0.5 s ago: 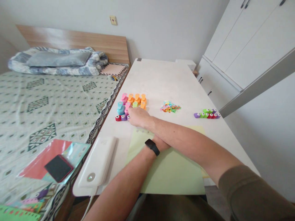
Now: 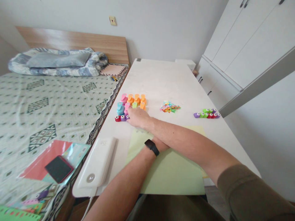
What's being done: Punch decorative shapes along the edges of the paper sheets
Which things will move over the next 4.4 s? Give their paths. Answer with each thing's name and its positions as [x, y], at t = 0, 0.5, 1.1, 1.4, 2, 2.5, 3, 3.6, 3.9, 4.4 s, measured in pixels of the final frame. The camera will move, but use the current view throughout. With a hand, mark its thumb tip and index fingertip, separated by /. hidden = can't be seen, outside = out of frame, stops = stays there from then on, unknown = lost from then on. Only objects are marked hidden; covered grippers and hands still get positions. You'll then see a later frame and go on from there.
small green paper punch: [205, 111] [205, 111] [205, 111] [206, 110] [195, 120] [194, 128] [193, 128] [194, 128] stops
right hand: [128, 119]/[129, 115] [144, 114]/[147, 108] [208, 109]/[209, 106] [207, 110]/[207, 109] [195, 123]/[195, 117] [193, 133]/[189, 126] [192, 134]/[189, 127] [193, 134]/[192, 127] [194, 134]/[193, 126] [195, 132]/[194, 125]

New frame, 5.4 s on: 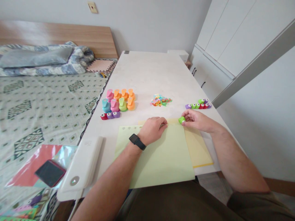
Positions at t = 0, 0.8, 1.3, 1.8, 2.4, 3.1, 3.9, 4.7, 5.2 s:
right hand: [182, 125]/[182, 118] [184, 124]/[183, 118] [183, 126]/[181, 120] [182, 128]/[179, 121] [181, 130]/[179, 122] [180, 129]/[177, 123] stops

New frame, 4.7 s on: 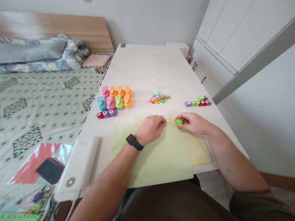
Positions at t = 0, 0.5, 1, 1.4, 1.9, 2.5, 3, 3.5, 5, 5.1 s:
small green paper punch: [179, 122] [179, 122] [179, 122] [178, 122] [178, 121] [178, 121] [179, 118] [180, 112] [167, 99] [164, 99]
left hand: [165, 124]/[166, 125] [165, 124]/[166, 125] [165, 124]/[166, 125] [179, 131]/[173, 121] [183, 129]/[178, 121] [182, 129]/[178, 122] [175, 127]/[172, 120] [168, 126]/[169, 124] stops
right hand: [178, 128]/[177, 122] [179, 128]/[177, 123] [178, 127]/[177, 123] [178, 127]/[176, 123] [178, 126]/[176, 123] [178, 126]/[175, 122] [178, 123]/[177, 119] [181, 109]/[178, 113] [165, 97]/[166, 101] [162, 99]/[163, 101]

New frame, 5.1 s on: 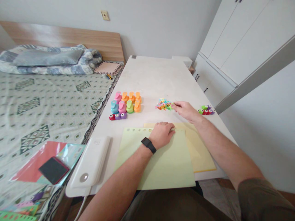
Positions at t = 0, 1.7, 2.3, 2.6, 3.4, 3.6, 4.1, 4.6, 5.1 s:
small green paper punch: [172, 106] [130, 115] stops
small green paper punch: [204, 107] [204, 107] [204, 107] [204, 107] [187, 123] [189, 125] [189, 124] [191, 121] [190, 120]
light green paper sheet: [156, 157] [156, 157] [156, 157] [156, 157] [156, 157] [156, 157] [158, 156] [161, 155] [163, 157]
left hand: [174, 132]/[174, 129] [173, 131]/[174, 129] [174, 132]/[174, 129] [173, 132]/[174, 129] [174, 130]/[174, 130] [174, 129]/[174, 130] [173, 127]/[174, 129] [173, 122]/[172, 124] [174, 124]/[173, 126]
right hand: [170, 105]/[170, 107] [143, 111]/[147, 106] [206, 107]/[206, 103] [206, 107]/[206, 106] [187, 127]/[185, 119] [189, 131]/[186, 123] [188, 129]/[187, 122] [189, 125]/[189, 119] [188, 123]/[188, 118]

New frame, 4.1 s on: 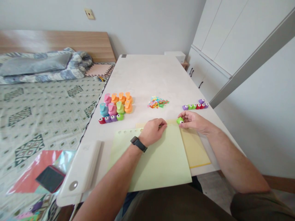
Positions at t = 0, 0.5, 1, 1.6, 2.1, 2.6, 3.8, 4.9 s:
right hand: [180, 126]/[179, 118] [180, 122]/[180, 115] [179, 120]/[180, 114] [176, 123]/[177, 116] [176, 121]/[176, 117] [177, 121]/[175, 118] [176, 121]/[176, 118] [179, 115]/[178, 115]

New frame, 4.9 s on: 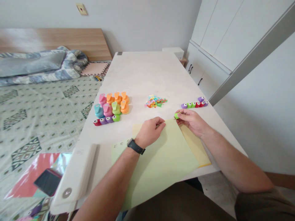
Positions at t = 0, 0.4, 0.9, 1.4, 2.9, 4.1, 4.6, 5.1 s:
small green paper punch: [177, 116] [177, 114] [175, 112] [164, 103] [162, 103] [121, 117] [121, 119] [120, 119]
right hand: [177, 115]/[176, 115] [179, 112]/[177, 113] [178, 110]/[176, 111] [162, 103]/[163, 104] [160, 104]/[161, 105] [123, 121]/[122, 118] [124, 118]/[123, 118] [122, 117]/[122, 115]

